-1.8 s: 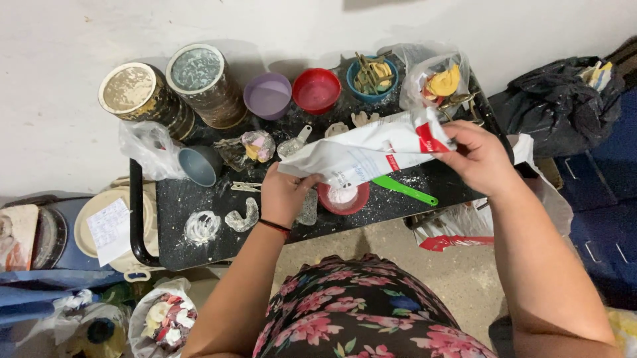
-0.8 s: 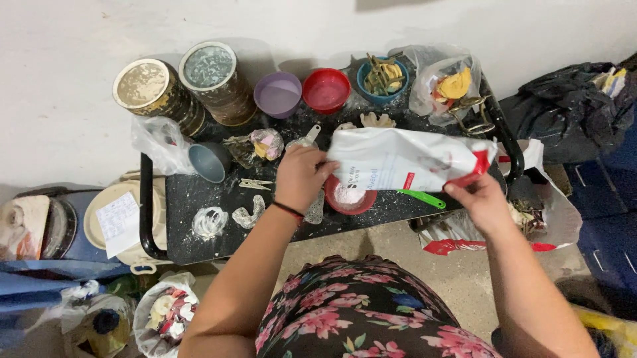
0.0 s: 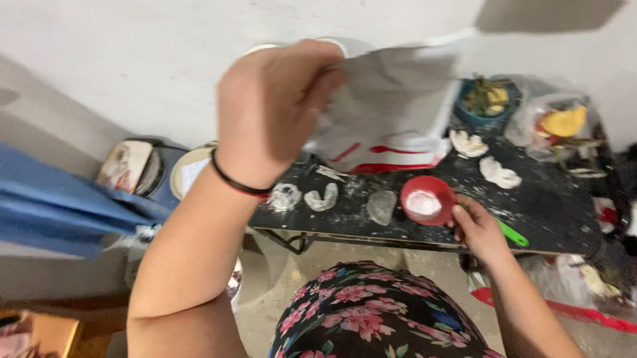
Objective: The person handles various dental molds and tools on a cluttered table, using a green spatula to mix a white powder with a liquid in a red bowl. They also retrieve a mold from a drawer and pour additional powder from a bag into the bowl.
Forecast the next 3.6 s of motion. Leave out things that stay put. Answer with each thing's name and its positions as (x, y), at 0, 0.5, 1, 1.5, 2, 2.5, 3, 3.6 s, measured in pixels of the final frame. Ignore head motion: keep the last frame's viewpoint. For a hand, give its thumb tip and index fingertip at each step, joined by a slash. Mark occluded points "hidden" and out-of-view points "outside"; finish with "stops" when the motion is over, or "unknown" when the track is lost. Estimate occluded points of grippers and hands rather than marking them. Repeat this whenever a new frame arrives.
white and red powder bag: (386, 109) (244, 146) (245, 142) (227, 143) (486, 158) (477, 182) (470, 170) (521, 180)
left hand: (337, 66)/(340, 75) (208, 118)/(200, 116) (226, 122)/(209, 113) (199, 124)/(188, 130) (434, 121)/(435, 122) (418, 175)/(403, 170) (420, 173)/(399, 170) (478, 137)/(464, 130)
right hand: (457, 207)/(450, 198) (453, 204)/(444, 214) (450, 211)/(439, 204) (451, 201)/(444, 196) (475, 221)/(489, 189) (541, 215)/(553, 200) (537, 199)/(548, 184) (486, 241)/(496, 223)

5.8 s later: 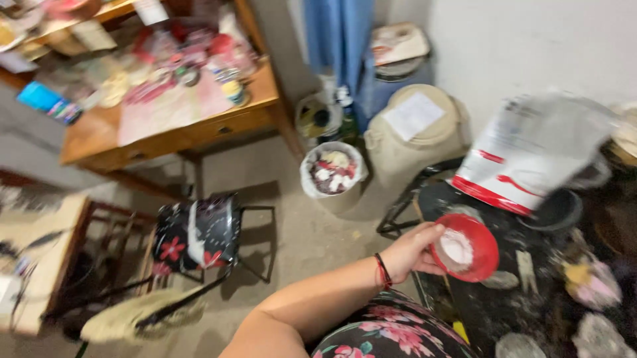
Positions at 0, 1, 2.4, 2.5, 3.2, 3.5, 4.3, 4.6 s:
red mixing bowl with white powder: (464, 248) (447, 269) outside outside outside outside (528, 331) (514, 312)
left hand: (443, 225)/(445, 225) (435, 246)/(455, 250) outside outside outside outside (593, 327)/(606, 343) (577, 311)/(592, 322)

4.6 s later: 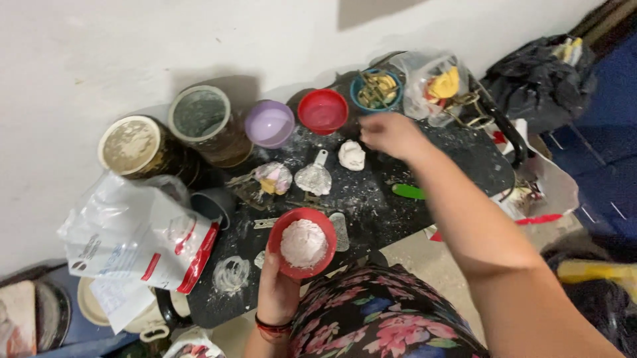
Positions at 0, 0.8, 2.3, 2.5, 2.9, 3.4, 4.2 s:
red mixing bowl with white powder: (302, 243) (362, 239) (386, 219) (390, 221) (388, 221) (383, 220) (383, 220)
green spatula: (408, 191) (365, 235) (402, 217) (386, 218) (383, 223) (389, 216) (383, 214)
left hand: (274, 251)/(288, 218) (332, 225)/(353, 208) (356, 209)/(378, 192) (357, 209)/(383, 195) (357, 205)/(378, 194) stops
right hand: (365, 140)/(369, 137) (393, 227)/(387, 228) (420, 200)/(430, 212) (401, 202)/(407, 210) (396, 207)/(402, 212) (402, 203)/(409, 210) (392, 210)/(405, 206)

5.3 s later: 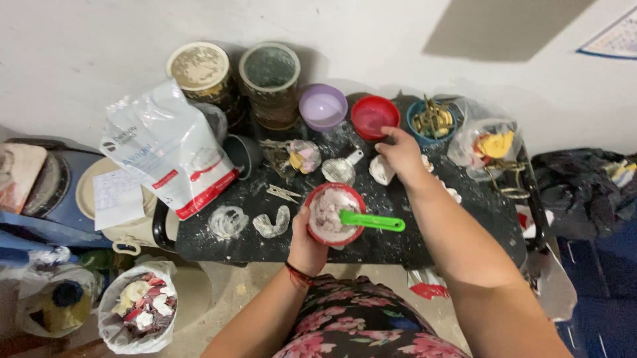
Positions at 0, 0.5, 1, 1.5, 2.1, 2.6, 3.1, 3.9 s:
red mixing bowl with white powder: (334, 214) (337, 212) (368, 223) (375, 228) (365, 227) (335, 229) (352, 221) (401, 244)
red water bowl: (375, 116) (386, 129) (421, 193) (426, 203) (411, 161) (374, 116) stops
green spatula: (371, 221) (373, 220) (406, 237) (413, 244) (401, 242) (369, 239) (368, 226) (410, 246)
left hand: (308, 206)/(323, 187) (305, 199)/(327, 185) (345, 203)/(363, 193) (355, 210)/(370, 197) (340, 209)/(359, 198) (300, 212)/(325, 203) (326, 202)/(341, 193) (389, 220)/(408, 214)
right hand: (370, 148)/(378, 133) (396, 158)/(403, 149) (432, 222)/(443, 214) (441, 230)/(451, 226) (423, 185)/(434, 180) (370, 135)/(377, 137) (391, 246)/(385, 220) (421, 248)/(432, 256)

